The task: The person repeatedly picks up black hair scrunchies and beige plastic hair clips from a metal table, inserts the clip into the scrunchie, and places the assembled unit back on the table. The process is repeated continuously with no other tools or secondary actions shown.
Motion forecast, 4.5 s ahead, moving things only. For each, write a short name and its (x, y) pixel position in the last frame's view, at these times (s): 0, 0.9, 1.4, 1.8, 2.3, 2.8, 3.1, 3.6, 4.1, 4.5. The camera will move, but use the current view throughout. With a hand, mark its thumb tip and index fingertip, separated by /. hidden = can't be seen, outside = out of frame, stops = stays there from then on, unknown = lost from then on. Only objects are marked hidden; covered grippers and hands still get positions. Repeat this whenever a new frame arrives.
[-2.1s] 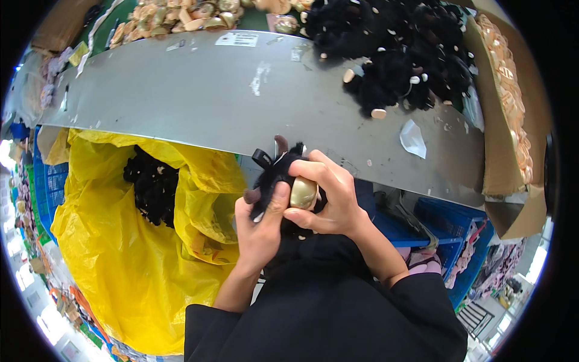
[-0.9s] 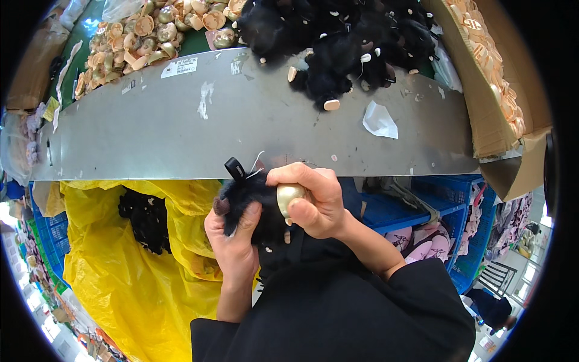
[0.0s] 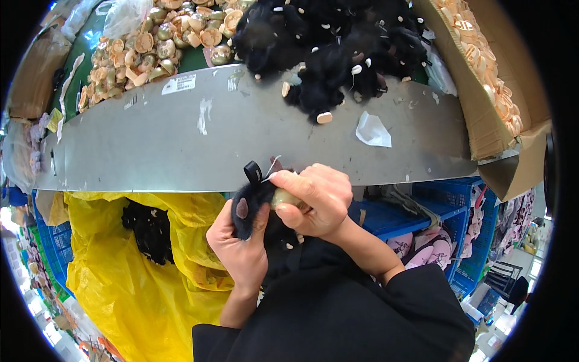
black plush toy: (261, 208) (282, 198) (273, 226) (277, 257) (284, 232) (286, 258) (260, 259) (294, 226) (293, 236) (297, 243)
gold domed plastic shell: (287, 199) (305, 206) (292, 244) hidden hidden hidden hidden hidden hidden hidden
left hand: (266, 201)/(258, 194) (292, 209)/(278, 198) (277, 244)/(266, 227) (279, 262)/(260, 242) (280, 230)/(262, 235) (283, 256)/(262, 265) (276, 260)/(249, 265) (292, 240)/(279, 226) (273, 223)/(272, 206) (277, 225)/(269, 203)
right hand: (270, 208)/(277, 174) (317, 211)/(294, 171) (302, 262)/(280, 227) (289, 262)/(291, 253) (287, 229)/(300, 221) (292, 250)/(305, 244) (281, 266)/(287, 256) (290, 240)/(292, 197) (290, 250)/(293, 201) (286, 261)/(291, 212)

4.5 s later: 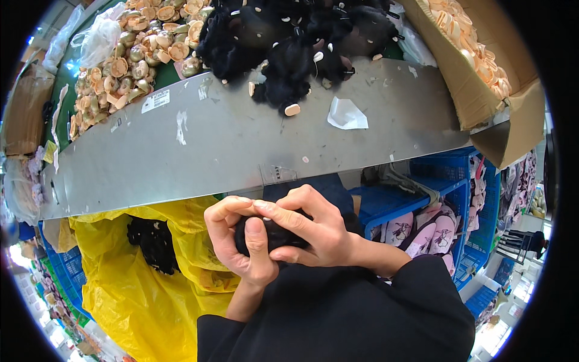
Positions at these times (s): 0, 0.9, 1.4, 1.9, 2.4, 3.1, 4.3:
black plush toy: (274, 235) (276, 234) (277, 223) (291, 190) (262, 180) (274, 201) (247, 198)
beige plastic ring clip: hidden hidden hidden hidden (456, 29) (308, 200) (266, 192)
left hand: (251, 219)/(241, 200) (271, 249)/(272, 200) (263, 230)/(270, 208) (300, 202)/(270, 167) (246, 197)/(236, 175) (296, 210)/(292, 187) (239, 201)/(242, 203)
right hand: (269, 254)/(263, 206) (282, 243)/(278, 210) (280, 236)/(283, 206) (305, 207)/(308, 179) (449, 25)/(457, 25) (288, 145)/(308, 166) (246, 195)/(271, 181)

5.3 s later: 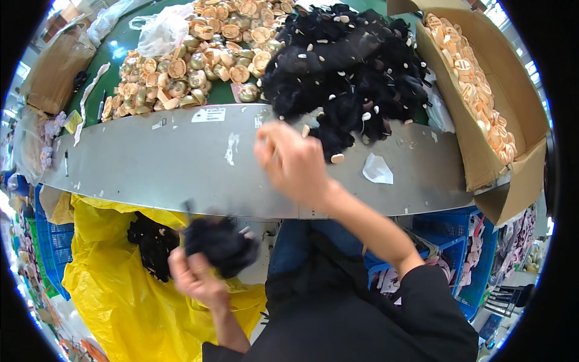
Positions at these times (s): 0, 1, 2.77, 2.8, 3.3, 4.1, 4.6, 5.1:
black plush toy: (289, 98) (289, 98) (297, 195) (293, 194) (296, 197) (306, 235) (300, 228) (298, 246)
gold domed plastic shell: hidden (340, 71) (332, 218) (329, 221) (321, 229) (331, 225) (337, 223) (341, 224)
left hand: (194, 253)/(194, 251) (155, 78)/(150, 73) (297, 247)/(280, 218) (303, 251)/(285, 216) (299, 248)/(287, 210) (310, 229)/(300, 201) (308, 241)/(296, 215) (291, 249)/(292, 222)
right hand: (261, 142)/(266, 134) (330, 79)/(325, 73) (310, 215)/(319, 213) (307, 216)/(316, 214) (297, 219)/(305, 219) (366, 201)/(350, 198) (313, 218)/(319, 214) (314, 227)/(320, 228)

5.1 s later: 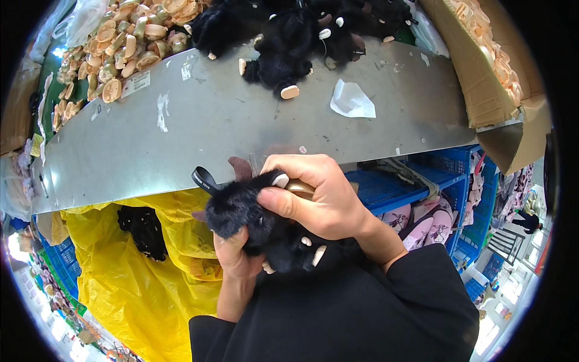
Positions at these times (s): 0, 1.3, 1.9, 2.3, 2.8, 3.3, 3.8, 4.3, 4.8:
black plush toy: (253, 217) (239, 211) (225, 210) (250, 227) (237, 211) (238, 205) (240, 184) (259, 221) (252, 262)
gold domed plastic shell: (299, 187) (284, 198) (249, 212) (270, 183) (275, 210) (271, 196) (276, 211) (282, 225) hidden
left hand: (241, 227)/(243, 187) (247, 207)/(231, 195) (241, 218)/(234, 203) (246, 245)/(251, 196) (254, 219)/(246, 193) (248, 203)/(242, 195) (255, 188)/(244, 188) (264, 235)/(253, 223) (252, 262)/(232, 248)
right hand: (259, 198)/(272, 194) (265, 202)/(259, 182) (240, 229)/(231, 188) (255, 208)/(251, 182) (268, 215)/(258, 187) (245, 208)/(263, 167) (251, 166)/(248, 147) (300, 237)/(260, 198) (254, 282)/(254, 257)

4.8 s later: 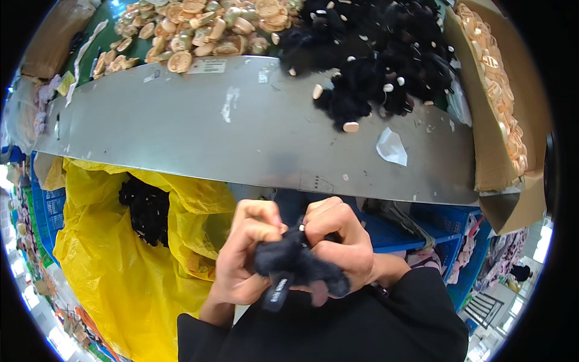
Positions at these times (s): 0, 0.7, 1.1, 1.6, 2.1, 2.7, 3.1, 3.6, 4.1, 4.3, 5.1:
black plush toy: (294, 261) (302, 233) (299, 226) (299, 249) (310, 250) (285, 257) (285, 252) (294, 255) (329, 206) (324, 206) (306, 207)
left hand: (289, 262)/(279, 244) (325, 245)/(285, 210) (318, 249)/(278, 216) (322, 273)/(279, 233) (311, 240)/(293, 229) (331, 272)/(263, 240) (307, 241)/(279, 225) (310, 250)/(280, 225) (338, 216)/(313, 156) (330, 215)/(314, 157) (315, 218)/(307, 204)
right hand: (291, 280)/(302, 255) (311, 256)/(320, 236) (342, 221)/(361, 233) (315, 231)/(318, 228) (310, 242)/(324, 220) (299, 233)/(301, 220) (299, 231)/(302, 215) (300, 235)/(302, 220) (358, 217)/(369, 199) (492, 127)/(499, 123) (365, 179)/(364, 172)

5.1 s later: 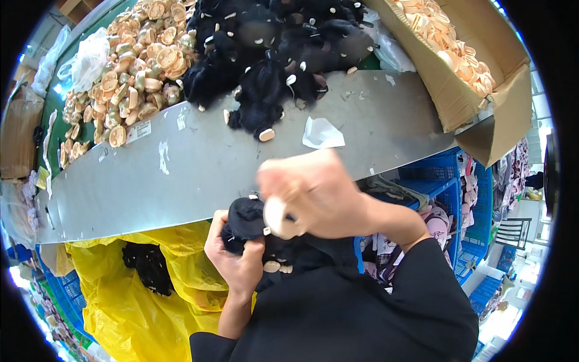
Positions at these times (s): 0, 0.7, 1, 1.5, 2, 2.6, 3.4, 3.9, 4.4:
black plush toy: (247, 224) (241, 237) (220, 216) (224, 211) (215, 214) hidden hidden hidden hidden
beige plastic ring clip: (284, 215) (257, 237) (242, 227) (239, 227) hidden hidden hidden hidden hidden
gold domed plastic shell: (118, 137) (118, 137) (118, 137) (118, 137) (118, 137) (113, 127) (313, 170) hidden hidden
black plush toy: (210, 80) (210, 80) (210, 80) (210, 80) (210, 80) (210, 80) (215, 75) (241, 185) (230, 224)
left hand: (259, 231)/(248, 221) (267, 232)/(228, 220) (229, 223)/(222, 220) (233, 226)/(232, 232) (227, 229)/(227, 236) (131, 310)/(128, 313) (204, 95)/(199, 80) (197, 189)/(188, 181) (234, 233)/(220, 207)
right hand: (273, 185)/(275, 178) (229, 198)/(249, 217) (226, 233)/(247, 210) (227, 223)/(241, 216) (223, 199)/(207, 188) (116, 137)/(118, 129) (300, 162)/(296, 168) (261, 165)/(248, 140) (255, 216)/(252, 205)

